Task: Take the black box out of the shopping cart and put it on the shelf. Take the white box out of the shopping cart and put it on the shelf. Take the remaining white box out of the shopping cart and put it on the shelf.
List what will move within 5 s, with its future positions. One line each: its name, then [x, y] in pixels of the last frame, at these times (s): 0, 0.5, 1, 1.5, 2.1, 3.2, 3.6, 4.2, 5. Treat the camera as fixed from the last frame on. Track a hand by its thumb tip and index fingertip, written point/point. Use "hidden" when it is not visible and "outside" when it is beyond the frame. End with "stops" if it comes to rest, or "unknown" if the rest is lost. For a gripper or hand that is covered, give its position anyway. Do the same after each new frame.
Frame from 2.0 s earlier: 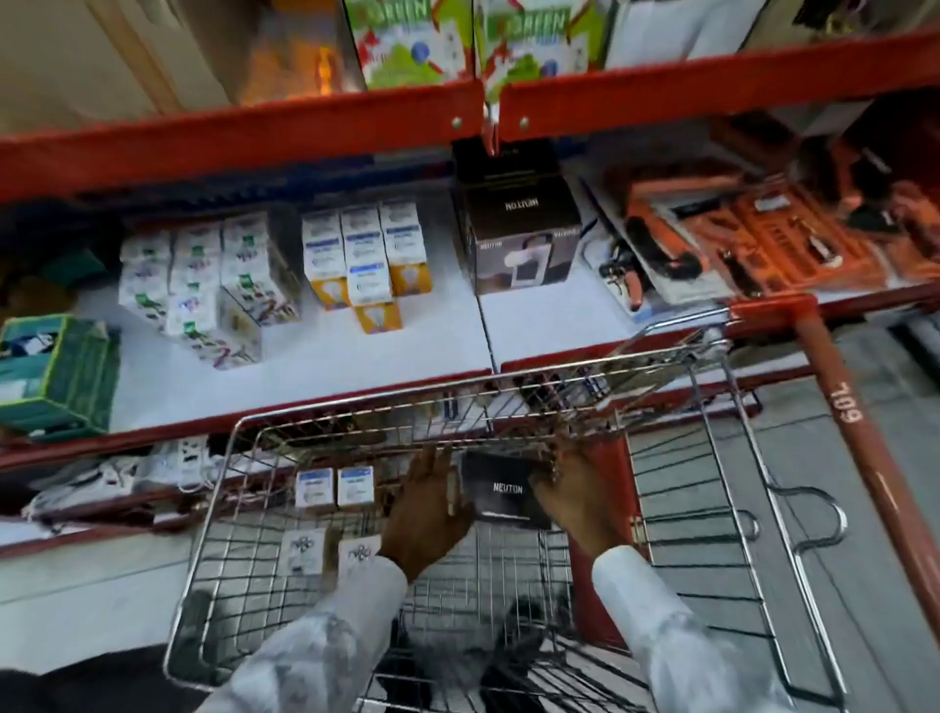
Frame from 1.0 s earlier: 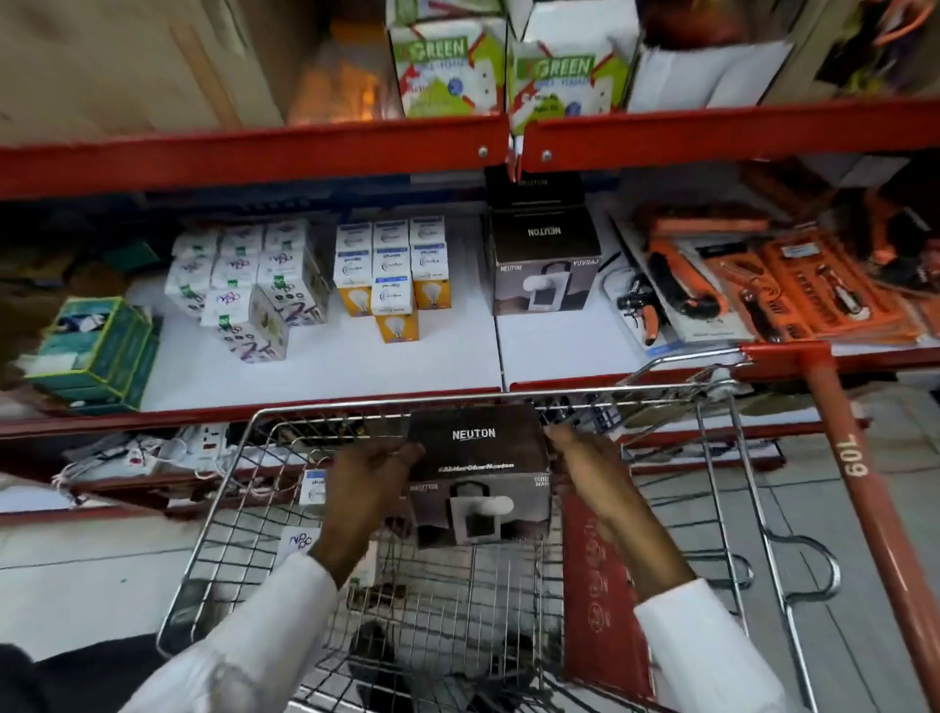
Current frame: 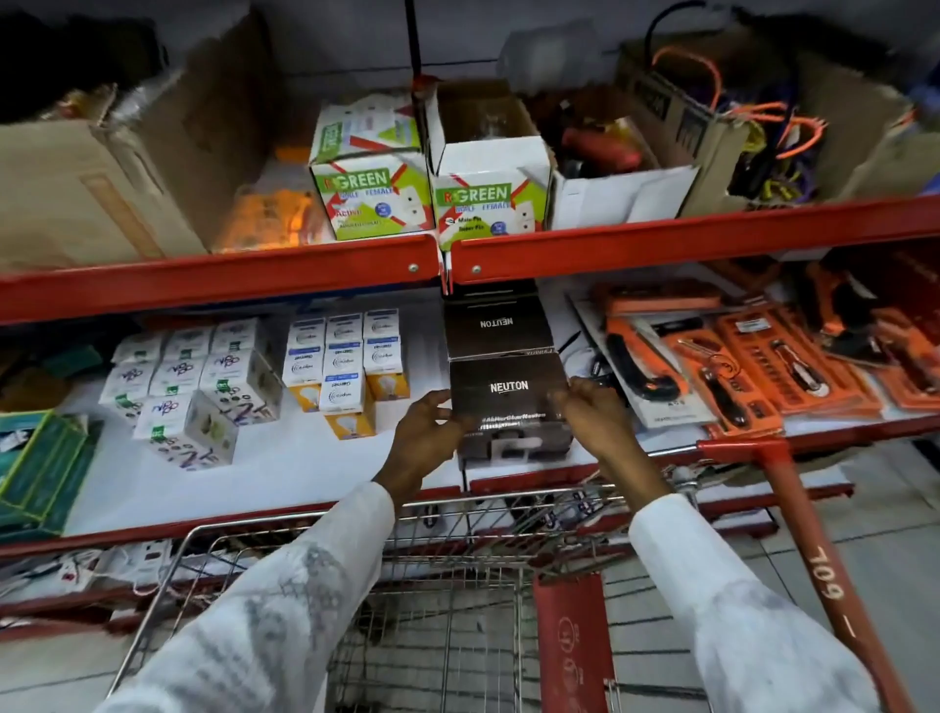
white, blue and orange bulb box: [260, 611] [260, 611] [260, 611] [271, 608] [209, 521] [296, 406] [289, 409] stops
white, blue and orange bulb box: [310, 608] [310, 608] [310, 608] [304, 607] [323, 506] [377, 396] stops
white Nippo box: [236, 691] [236, 691] [236, 691] [236, 691] [236, 691] [236, 691] [236, 691] [243, 699] [34, 508]
white Nippo box: [302, 704] [302, 704] [302, 704] [302, 704] [302, 704] [302, 704] [302, 704] [282, 706] [187, 484]
left hand: [477, 413]/[455, 389] [353, 568]/[343, 487] [240, 644]/[254, 577] [236, 621]/[275, 571] [194, 558]/[218, 477] [285, 434]/[297, 381] [207, 613]/[237, 527] [204, 712]/[247, 649] [19, 551]/[41, 465]
right hand: [551, 394]/[547, 396] [451, 539]/[468, 457] [306, 632]/[303, 575] [303, 636]/[312, 587] [317, 542]/[327, 470] [380, 426]/[382, 366] [299, 579]/[311, 499] outside/[286, 675] [169, 524]/[186, 438]

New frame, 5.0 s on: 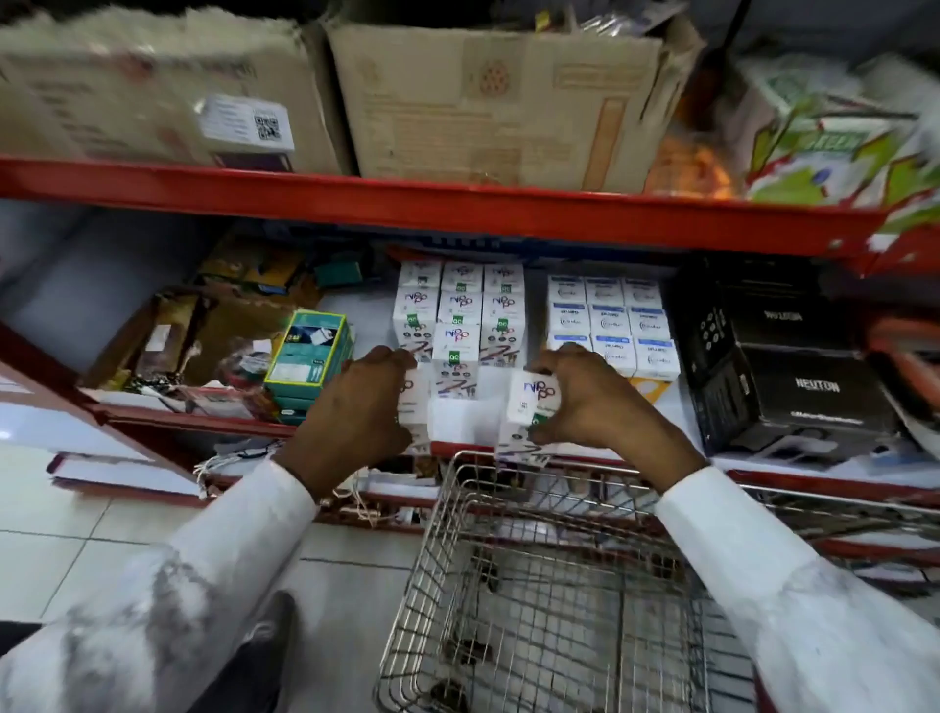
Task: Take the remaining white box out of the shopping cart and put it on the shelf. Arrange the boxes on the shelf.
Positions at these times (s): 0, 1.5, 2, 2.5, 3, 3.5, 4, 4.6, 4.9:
white Nippo box: [413, 404] [406, 365] [408, 358] [409, 353] stops
white Nippo box: [529, 413] [499, 360] stops
left hand: [403, 438]/[411, 366] [406, 379]/[376, 375] [415, 360]/[398, 356] [414, 352]/[401, 347] [418, 350]/[402, 346] [406, 385]/[399, 383] [580, 382]/[566, 396] [572, 354]/[552, 368] [572, 354]/[555, 367]
right hand: [529, 446]/[525, 369] [504, 380]/[519, 392] [503, 352]/[517, 355] [501, 357]/[509, 358] [500, 358]/[503, 358] [536, 374]/[534, 375] [670, 373]/[665, 386] [660, 360]/[660, 366] [662, 368]/[657, 366]

